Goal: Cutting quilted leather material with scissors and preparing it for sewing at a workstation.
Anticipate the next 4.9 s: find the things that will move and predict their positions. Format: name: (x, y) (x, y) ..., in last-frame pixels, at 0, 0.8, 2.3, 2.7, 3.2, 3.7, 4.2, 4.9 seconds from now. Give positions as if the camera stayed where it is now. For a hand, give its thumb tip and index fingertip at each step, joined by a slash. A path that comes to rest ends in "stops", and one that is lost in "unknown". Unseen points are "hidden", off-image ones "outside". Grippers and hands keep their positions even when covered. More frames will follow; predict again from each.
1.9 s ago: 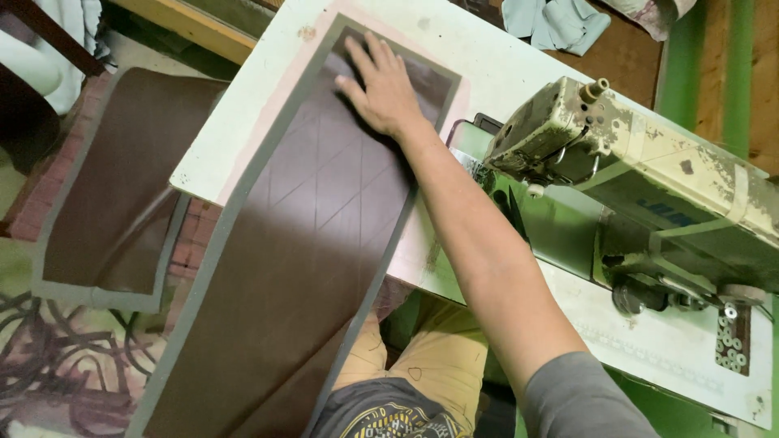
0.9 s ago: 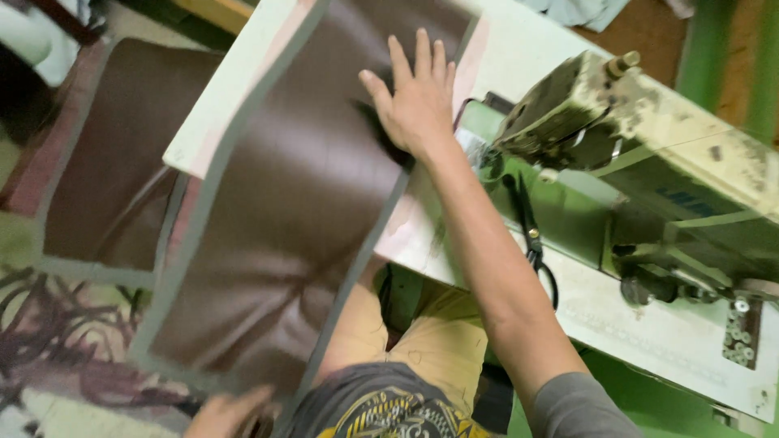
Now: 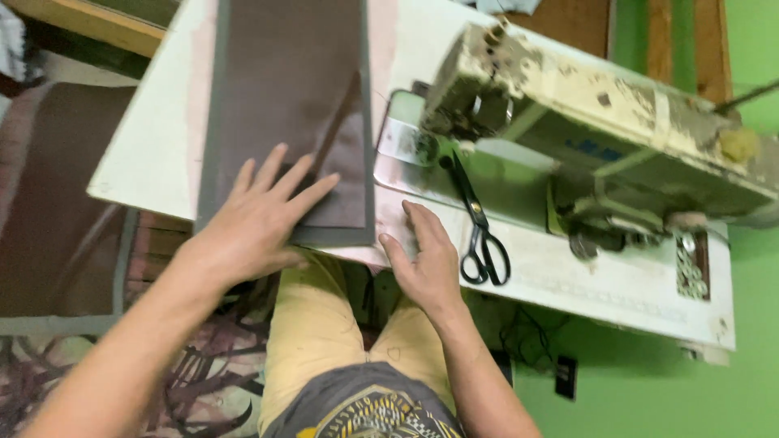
long brown leather panel with gray border: (290, 91) (305, 61) (290, 87) (301, 99) (299, 102) (277, 116) stops
black tailor scissors: (477, 219) (477, 219) (527, 264) (692, 314) (690, 301) (701, 304) stops
left hand: (296, 272)/(330, 186) (290, 185)/(304, 173) (375, 229)/(379, 189) (399, 208)/(388, 178) (401, 212)/(396, 170) (393, 229)/(387, 187) (391, 227)/(385, 186) (385, 213)/(379, 186)
right hand: (383, 238)/(405, 201) (398, 212)/(398, 191) (515, 276)/(525, 250) (703, 308)/(704, 301) (700, 297)/(702, 302) (474, 179)/(474, 179) (423, 150)/(430, 144) (426, 139)/(431, 148)

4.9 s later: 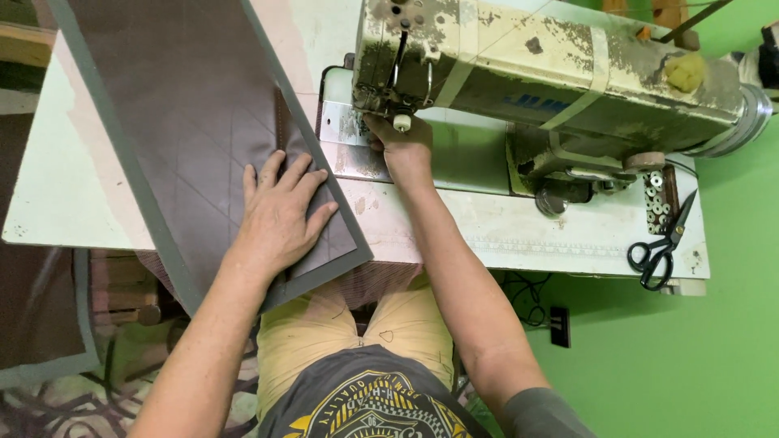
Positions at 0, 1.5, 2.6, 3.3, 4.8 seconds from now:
thin brown sewing thread: hidden (380, 191) (467, 261) (446, 258) (428, 224)
left hand: (334, 205)/(325, 176) (360, 282)/(359, 268) (460, 261)/(469, 259) (429, 249)/(435, 253) (421, 227)/(432, 221)
right hand: (367, 118)/(375, 126) (394, 198)/(401, 198) (475, 279)/(469, 276) (491, 260)/(490, 256) (441, 223)/(430, 215)

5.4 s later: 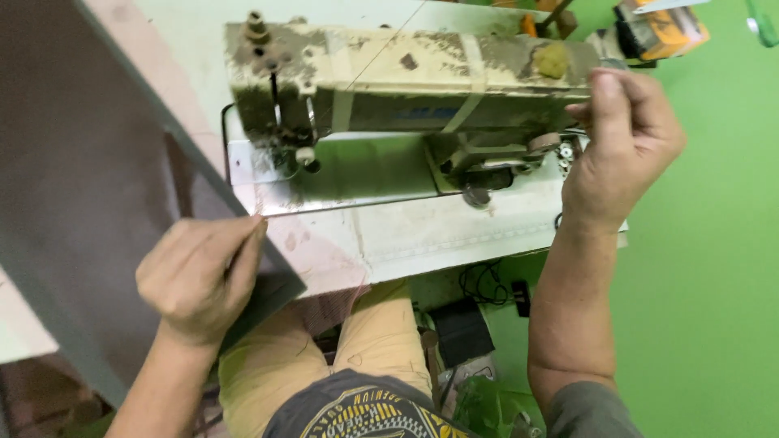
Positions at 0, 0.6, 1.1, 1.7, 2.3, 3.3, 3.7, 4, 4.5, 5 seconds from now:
thin brown sewing thread: (269, 217) (326, 264) (337, 249) (342, 249) (345, 250) (222, 167) (238, 172) (241, 171) (240, 168) (268, 162)
left hand: (261, 219)/(258, 223) (310, 267)/(308, 261) (323, 261)/(325, 235) (331, 253)/(333, 237) (334, 255)/(338, 250) (209, 162)/(215, 169) (231, 172)/(234, 178) (232, 170)/(237, 174) (230, 170)/(233, 173) (260, 163)/(260, 163)
right hand: (604, 77)/(597, 78) (341, 256)/(332, 253) (346, 247)/(346, 255) (348, 242)/(351, 249) (350, 248)/(352, 252) unknown

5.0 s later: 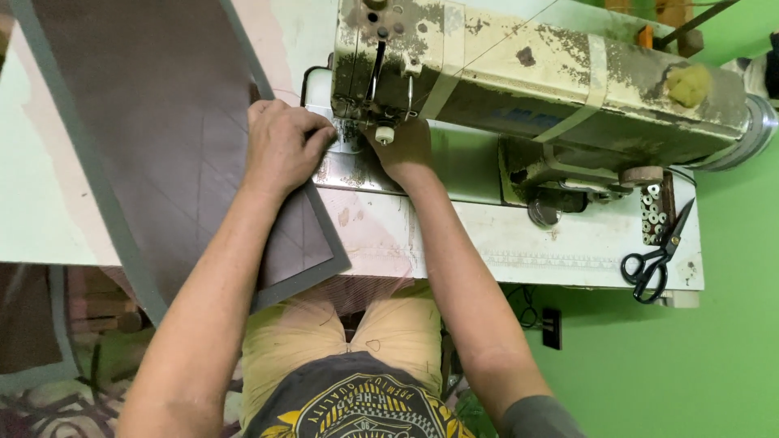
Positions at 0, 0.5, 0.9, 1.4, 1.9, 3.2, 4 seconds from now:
right hand: (374, 129)/(384, 138) (372, 132)/(382, 144) (365, 127)/(381, 145) (358, 126)/(377, 144) (368, 130)/(380, 146) (356, 127)/(376, 140) (359, 129)/(378, 143)

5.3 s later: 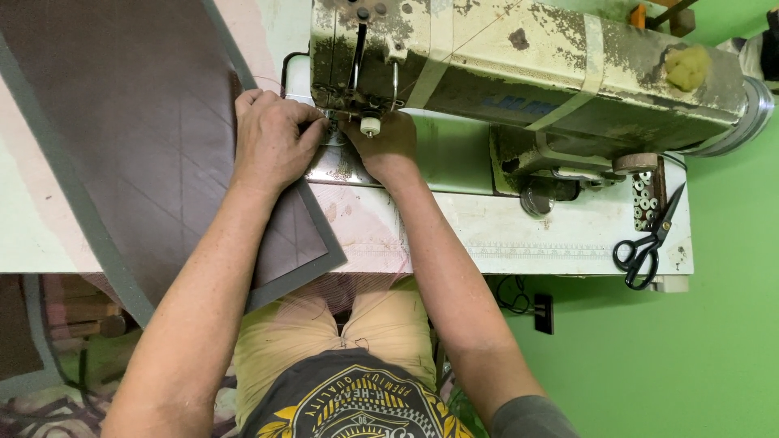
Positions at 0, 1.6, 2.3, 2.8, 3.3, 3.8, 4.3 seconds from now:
left hand: (323, 124)/(321, 122) (334, 163)/(335, 173) (354, 193)/(356, 184) (347, 198)/(351, 195) (346, 203)/(354, 199) (328, 181)/(330, 179) (306, 143)/(324, 145)
right hand: (350, 121)/(363, 133) (382, 169)/(373, 156) outside/(717, 49) outside/(747, 11) (355, 147)/(361, 141) (334, 161)/(336, 147) (344, 149)/(361, 159)

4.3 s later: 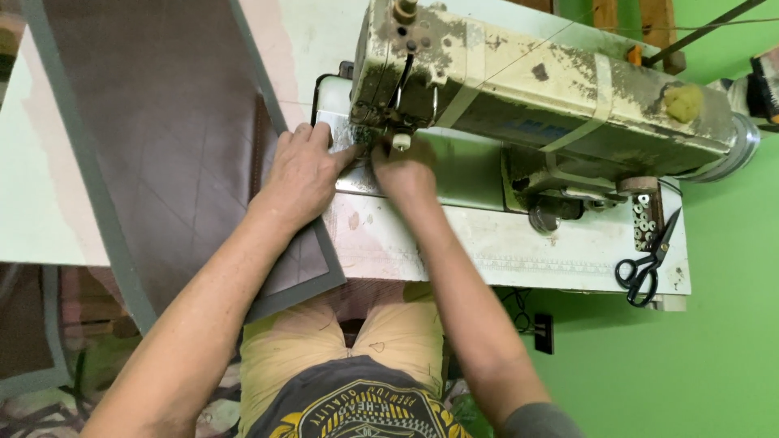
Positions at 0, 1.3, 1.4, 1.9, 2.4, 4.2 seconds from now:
long brown leather panel with gray border: (168, 122) (246, 98) (247, 92) (250, 86) (261, 80) (264, 83)
left hand: (336, 154)/(350, 157) (348, 182)/(348, 142) (348, 171)/(346, 131) (357, 177)/(350, 129) (360, 166)/(353, 119) (346, 203)/(332, 141)
right hand: (368, 162)/(381, 172) (370, 211)/(367, 187) (371, 199)/(367, 177) (370, 192)/(365, 171) (373, 194)/(365, 160) (376, 196)/(365, 168)

